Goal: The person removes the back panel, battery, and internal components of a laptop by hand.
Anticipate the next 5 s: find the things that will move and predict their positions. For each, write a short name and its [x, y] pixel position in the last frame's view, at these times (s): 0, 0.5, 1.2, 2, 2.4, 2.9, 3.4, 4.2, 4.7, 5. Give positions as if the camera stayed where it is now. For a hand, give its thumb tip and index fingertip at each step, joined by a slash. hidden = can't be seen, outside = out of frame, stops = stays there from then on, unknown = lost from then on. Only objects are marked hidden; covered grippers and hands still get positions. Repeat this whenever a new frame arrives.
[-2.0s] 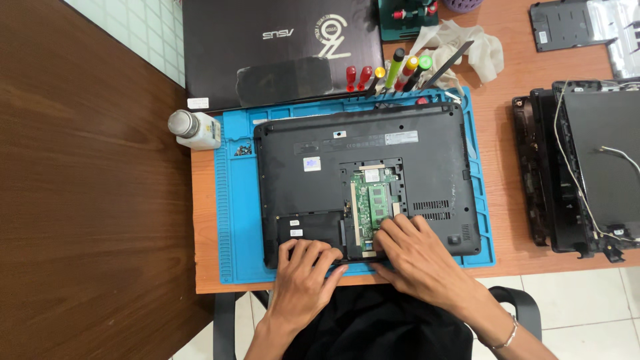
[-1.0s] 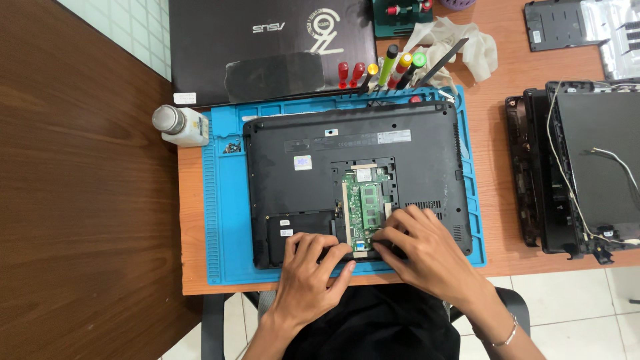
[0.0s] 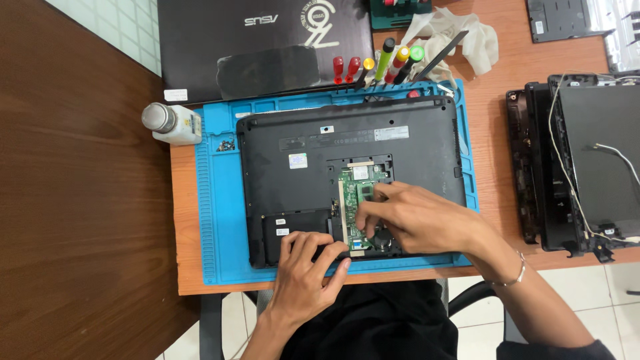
right hand: [395, 228]/[365, 227] [385, 227]/[354, 227] [384, 229]/[350, 229] [392, 231]/[354, 229] [383, 244]/[357, 238] [384, 250]/[356, 241] [386, 284]/[361, 260] [403, 245]/[371, 227] [392, 248]/[360, 225] [390, 245]/[354, 222]

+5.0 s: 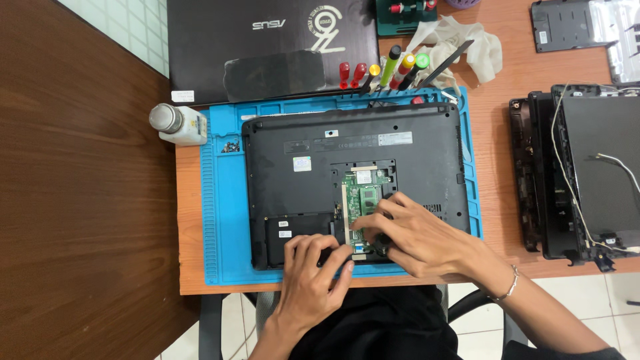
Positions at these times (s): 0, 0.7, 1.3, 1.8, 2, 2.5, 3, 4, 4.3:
left hand: [351, 265]/[349, 249] [369, 279]/[365, 256] [373, 278]/[374, 253] [369, 277]/[369, 255] [370, 277]/[372, 255] [370, 277]/[376, 253] [353, 272]/[350, 249] [336, 275]/[329, 265] [340, 277]/[331, 263]
right hand: [393, 249]/[358, 226] [394, 246]/[357, 221] [390, 246]/[356, 220] [390, 246]/[356, 222] [390, 246]/[358, 219] [393, 246]/[358, 219] [381, 283]/[386, 253] [358, 276]/[372, 255] [357, 278]/[370, 253]

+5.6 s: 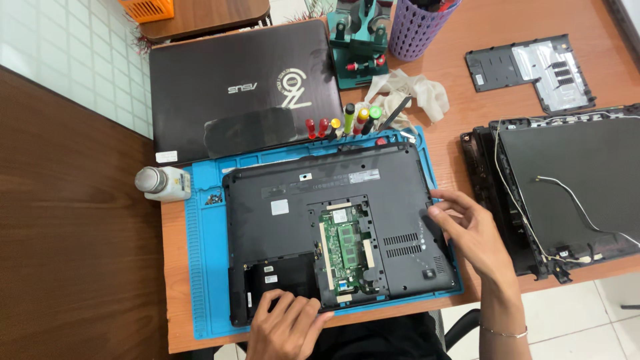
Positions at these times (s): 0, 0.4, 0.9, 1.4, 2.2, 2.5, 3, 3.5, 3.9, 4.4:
black laptop bottom case with copper lining: [335, 230] [340, 227] [340, 232] [336, 227] [319, 225] [323, 214] [355, 239] [346, 234] [343, 225] [339, 200]
left hand: [328, 313]/[314, 306] [245, 258]/[220, 243] [248, 241]/[232, 248] [245, 238]/[226, 250] [209, 257]/[207, 251] [196, 268]/[181, 262] [192, 278]/[203, 245] [238, 244]/[229, 226] [243, 239]/[234, 219] [250, 240]/[242, 223]
right hand: [431, 213]/[430, 197] [427, 207]/[429, 196] [422, 200]/[424, 198] [424, 193]/[425, 203] [442, 207]/[439, 191] [483, 205]/[491, 191] [509, 233]/[488, 201] [450, 217]/[450, 190] [443, 210]/[440, 182] [447, 211]/[454, 177]

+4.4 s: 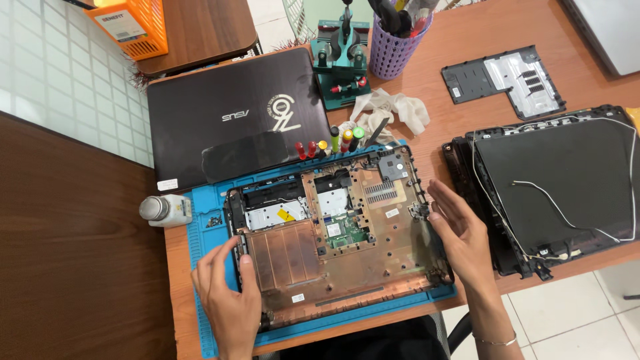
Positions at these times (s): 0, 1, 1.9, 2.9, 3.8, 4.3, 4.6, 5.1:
black L-shaped access cover with silver foil: [500, 76] [500, 76] [496, 82] [505, 63] [389, 182] [344, 236] stops
left hand: [245, 259]/[236, 243] [446, 128]/[447, 115] [445, 100]/[432, 87] [453, 67]/[449, 53] [297, 180]/[290, 149] [279, 234]/[266, 218] [283, 239]/[268, 220] [287, 234]/[274, 219]
right hand: [432, 216]/[436, 183] [595, 120]/[593, 95] [562, 97]/[552, 84] [576, 75]/[558, 74] [472, 188]/[457, 160] [402, 237]/[399, 212] [408, 242]/[401, 214] [407, 241]/[404, 215]

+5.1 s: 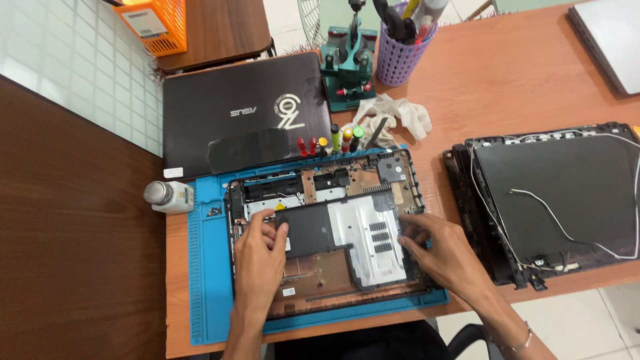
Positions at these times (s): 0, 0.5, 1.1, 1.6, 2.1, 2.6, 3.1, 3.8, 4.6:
black laptop bottom case with copper lining: [331, 233] [331, 233] [331, 233] [331, 233] [330, 231] [345, 246] [493, 205] [565, 67] [519, 71]
black L-shaped access cover with silver foil: [342, 232] [343, 230] [344, 233] [563, 47] stops
left hand: [284, 227]/[274, 212] [288, 223]/[275, 208] [282, 232]/[271, 217] [235, 242]/[225, 235] [232, 245]/[228, 237] [220, 250]/[217, 241] [315, 197]/[314, 194] [452, 79]/[441, 63] [427, 88]/[419, 74]
right hand: [401, 241]/[400, 216] [403, 240]/[403, 215] [409, 234]/[410, 210] [422, 219]/[426, 191] [423, 222]/[422, 198] [453, 228]/[447, 200] [617, 193]/[605, 163] outside [608, 62]/[594, 54]

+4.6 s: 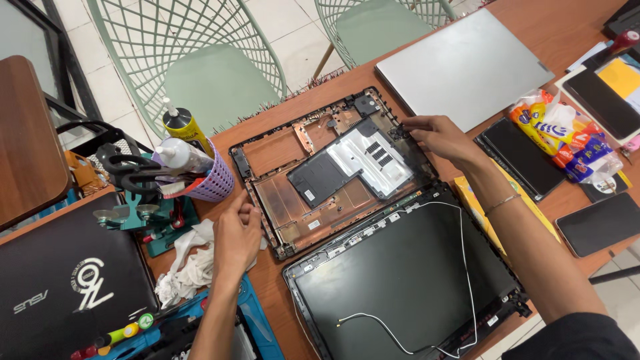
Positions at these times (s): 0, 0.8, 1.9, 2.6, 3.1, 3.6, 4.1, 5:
left hand: [255, 208]/[246, 189] [258, 208]/[249, 189] [277, 266]/[287, 266] [279, 273]/[285, 264] [281, 274]/[286, 266] [280, 274]/[285, 266] [279, 275]/[283, 266] [276, 255]/[270, 237]
right hand: [415, 133]/[405, 122] [410, 130]/[401, 119] [451, 160]/[439, 179] [442, 165]/[436, 185] [440, 164]/[436, 182] [438, 165]/[435, 182] [439, 168]/[435, 185] [439, 158]/[436, 156]

